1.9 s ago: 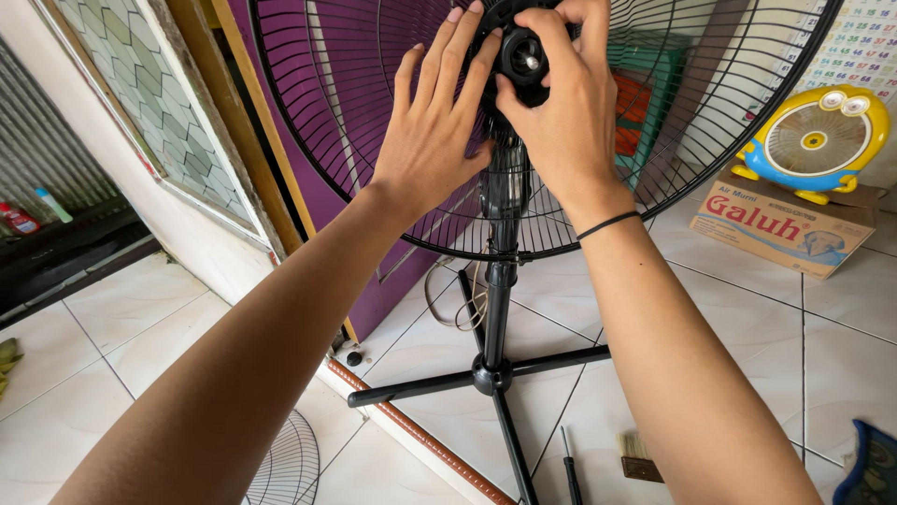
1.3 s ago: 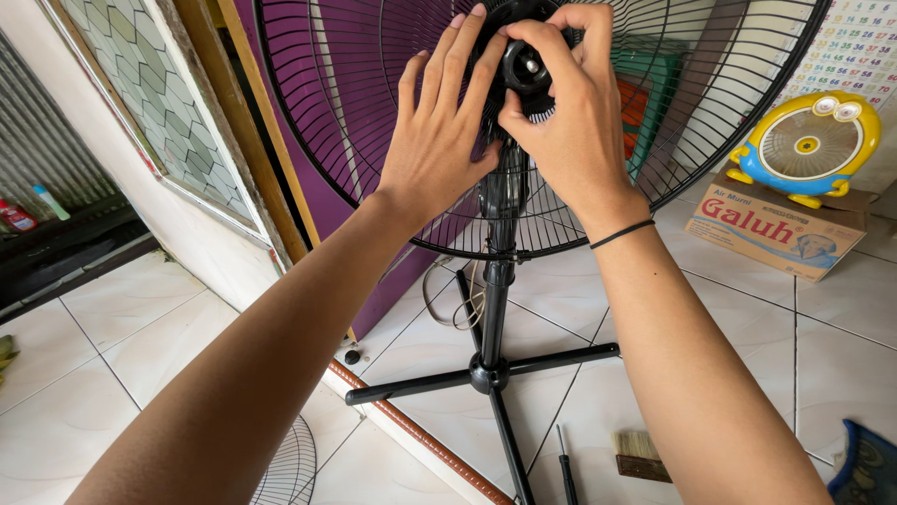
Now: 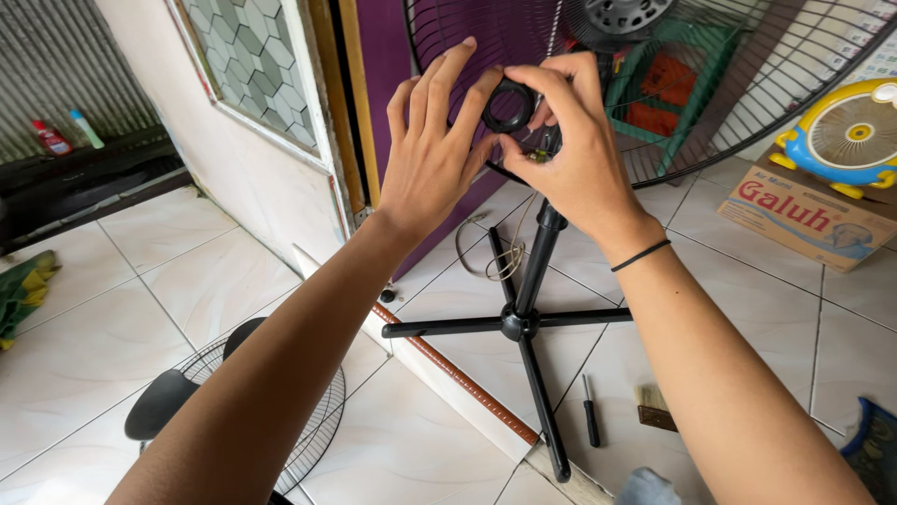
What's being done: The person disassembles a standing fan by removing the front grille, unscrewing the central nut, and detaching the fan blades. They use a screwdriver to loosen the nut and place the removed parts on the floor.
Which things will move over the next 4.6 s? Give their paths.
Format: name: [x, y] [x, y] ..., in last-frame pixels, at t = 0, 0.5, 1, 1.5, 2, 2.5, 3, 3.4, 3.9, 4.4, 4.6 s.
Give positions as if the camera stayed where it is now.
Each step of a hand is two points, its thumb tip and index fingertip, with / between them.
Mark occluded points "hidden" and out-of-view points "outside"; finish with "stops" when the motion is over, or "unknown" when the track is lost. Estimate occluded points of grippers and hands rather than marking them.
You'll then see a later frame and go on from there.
black plastic ring nut: [507, 107] [451, 164] [418, 207] [397, 254] [399, 272] [403, 291] [405, 295] [403, 317] stops
left hand: [493, 137]/[495, 72] [446, 188]/[438, 137] [414, 226]/[408, 183] [393, 271]/[387, 233] [380, 302]/[362, 266] [377, 308]/[357, 278] [379, 310]/[361, 281] [387, 304]/[368, 276] [407, 290]/[387, 256] [455, 286]/[437, 246] [475, 282]/[458, 239]
right hand: [502, 149]/[508, 75] [453, 197]/[444, 139] [418, 231]/[414, 184] [399, 271]/[392, 232] [397, 285]/[395, 255] [400, 298]/[399, 276] [399, 302]/[403, 281] [407, 295]/[411, 274] [433, 292]/[431, 274] [474, 289]/[473, 272] [491, 286]/[490, 270]

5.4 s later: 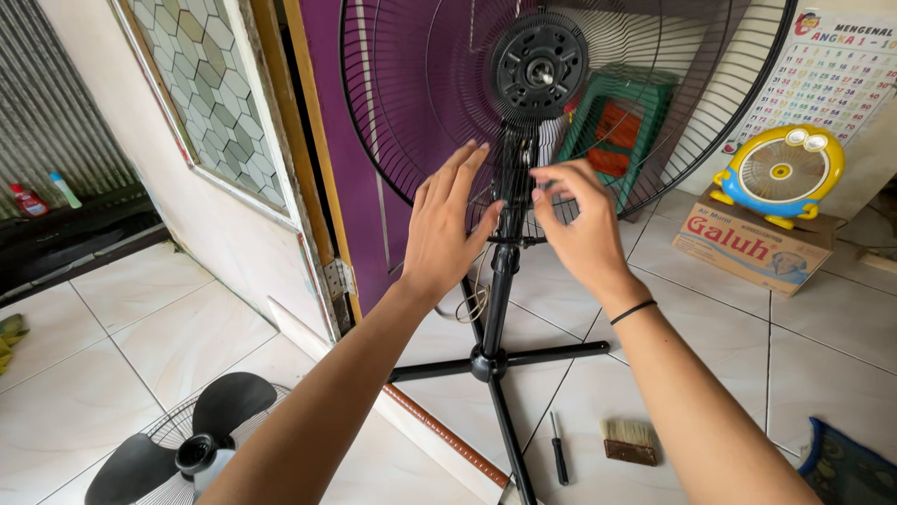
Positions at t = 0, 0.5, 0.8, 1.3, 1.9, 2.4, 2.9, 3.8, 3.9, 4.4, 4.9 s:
black wire rear fan grille: [547, 70] [547, 70] [547, 70] [558, 79] [559, 82] [562, 85] [569, 87] [564, 94] [566, 96] [551, 122] [526, 144]
left hand: [499, 205]/[480, 144] [528, 143]/[524, 61] [526, 143]/[533, 62] [520, 148]/[533, 68] [518, 178]/[547, 99] [523, 171]/[542, 100] [520, 176]/[548, 100] [519, 187]/[543, 109] [519, 188]/[544, 110] [510, 215]/[534, 133] [488, 231]/[505, 149]
right hand: [534, 197]/[532, 172] [654, 123]/[686, 90] [747, 130]/[759, 124] [746, 147]/[686, 148] [742, 156]/[681, 157] [750, 155]/[686, 155] [759, 154]/[698, 147] [603, 168]/[630, 108] [571, 176]/[586, 115] [537, 219]/[546, 137] [519, 233]/[525, 154]

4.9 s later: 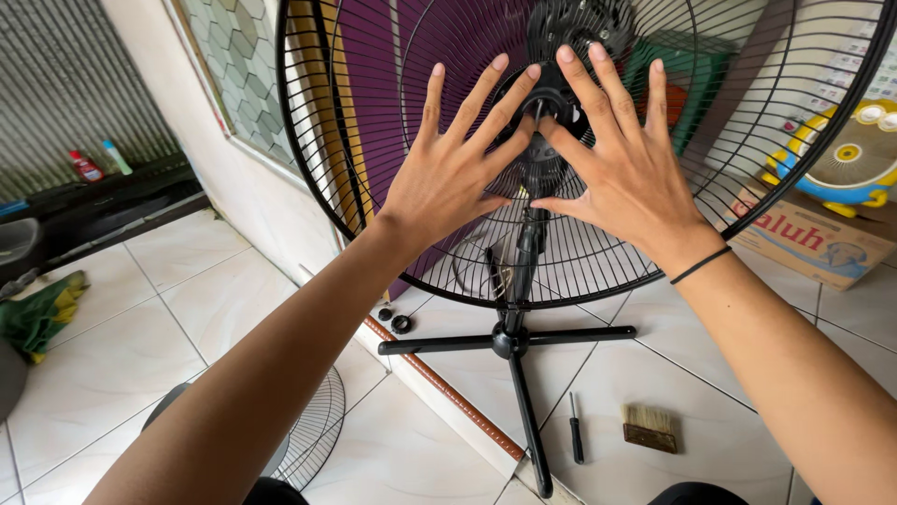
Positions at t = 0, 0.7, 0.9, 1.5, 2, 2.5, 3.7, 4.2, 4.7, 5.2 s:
black wire rear fan grille: [547, 115] [440, 166] [398, 180] [233, 245] [120, 329] [75, 428] outside outside stops
left hand: [504, 206]/[525, 120] [420, 268]/[425, 183] [379, 285]/[384, 197] [246, 349]/[221, 265] [154, 417]/[112, 347] [111, 504]/[73, 446] outside outside outside outside
right hand: [536, 210]/[546, 126] [448, 268]/[446, 186] [409, 281]/[400, 199] [269, 334]/[241, 264] [167, 396]/[129, 340] [123, 484]/[88, 433] outside outside outside outside

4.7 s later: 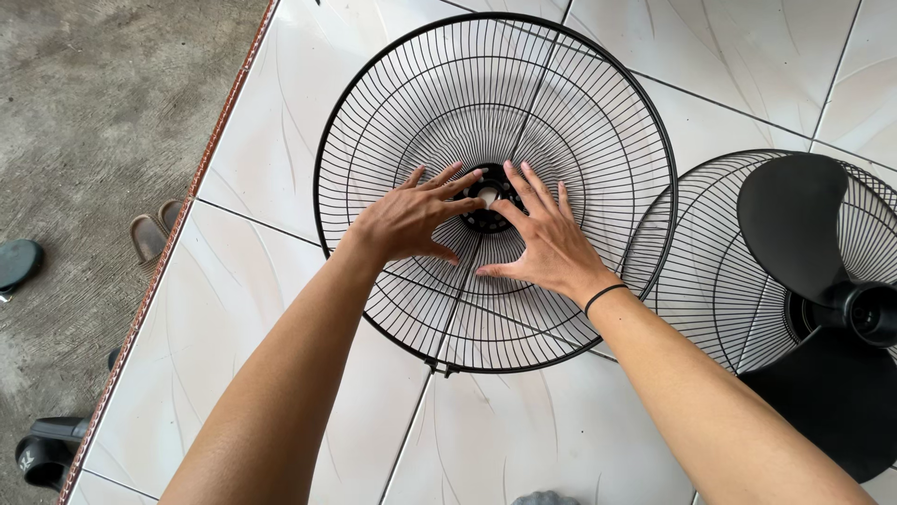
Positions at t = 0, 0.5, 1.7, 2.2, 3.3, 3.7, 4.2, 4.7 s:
black wire rear fan grille: [491, 196] [493, 192] [523, 222] [523, 222] [523, 222] [523, 222] [523, 222] hidden
left hand: [455, 275]/[483, 203] [457, 265]/[486, 197] [520, 298]/[532, 233] [789, 434]/[882, 373] unknown
right hand: [476, 285]/[483, 200] [473, 275]/[490, 186] [567, 322]/[593, 252] [850, 485]/outside unknown

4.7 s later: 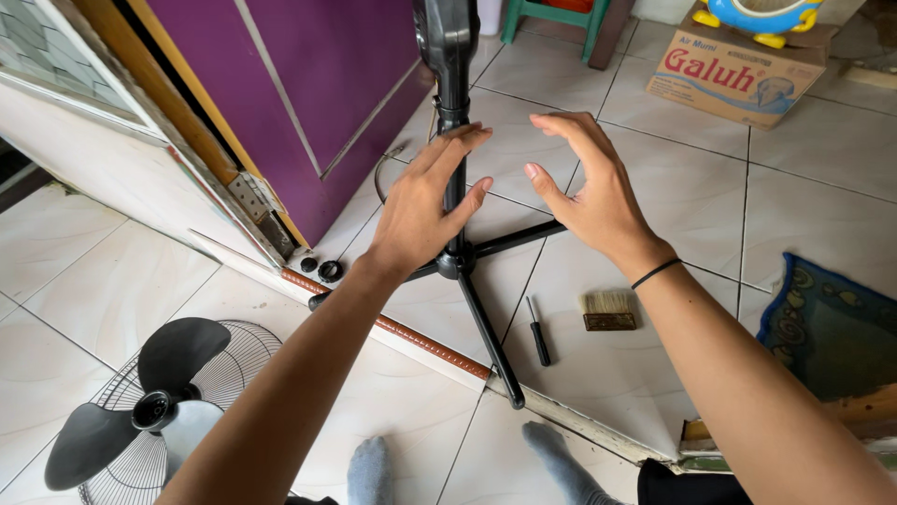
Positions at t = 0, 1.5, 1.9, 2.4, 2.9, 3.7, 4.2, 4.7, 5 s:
black-handled screwdriver: [537, 331] [540, 313] [544, 226] [570, 84] [569, 66] outside outside outside outside
left hand: [489, 185]/[486, 133] [474, 275]/[467, 246] [476, 135]/[419, 71] [488, 57]/outside [482, 68]/outside outside outside outside outside
right hand: [528, 169]/[533, 122] [532, 310]/[543, 312] [535, 227]/[546, 223] [556, 95]/[578, 81] [553, 74]/[575, 61] [534, 20]/[547, 10] outside outside outside

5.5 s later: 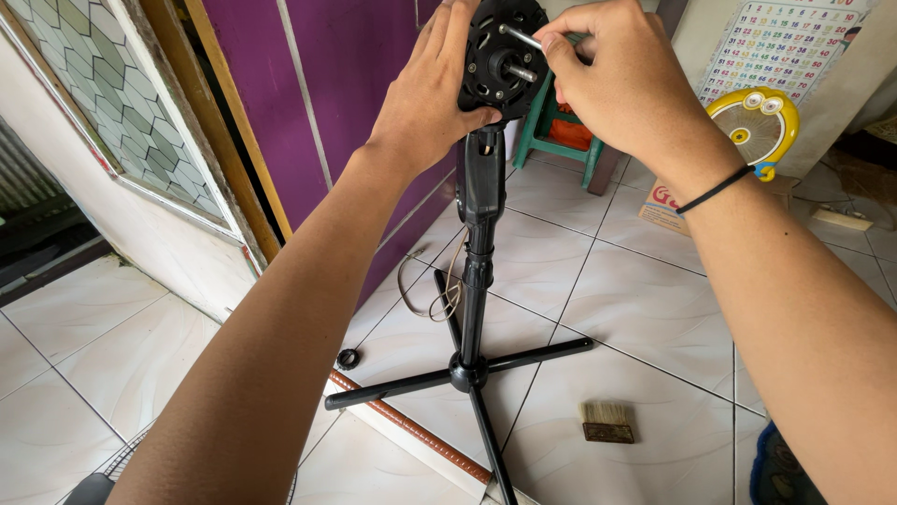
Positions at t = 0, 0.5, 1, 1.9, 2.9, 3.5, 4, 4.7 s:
black-handled screwdriver: [547, 46] [537, 53] [540, 43] [541, 35] [510, 24] [537, 33] [540, 30] [546, 37]
left hand: [496, 119]/outside [495, 119]/outside [492, 116]/outside [494, 113]/outside [492, 114]/outside [492, 113]/outside [493, 105]/outside [494, 101]/outside
right hand: [548, 42]/[542, 45] [546, 37]/[534, 43] [534, 25]/[533, 41] [536, 24]/[545, 35] [530, 48]/[526, 37] [541, 37]/[549, 33] [556, 31]/[557, 7] [562, 27]/[575, 26]

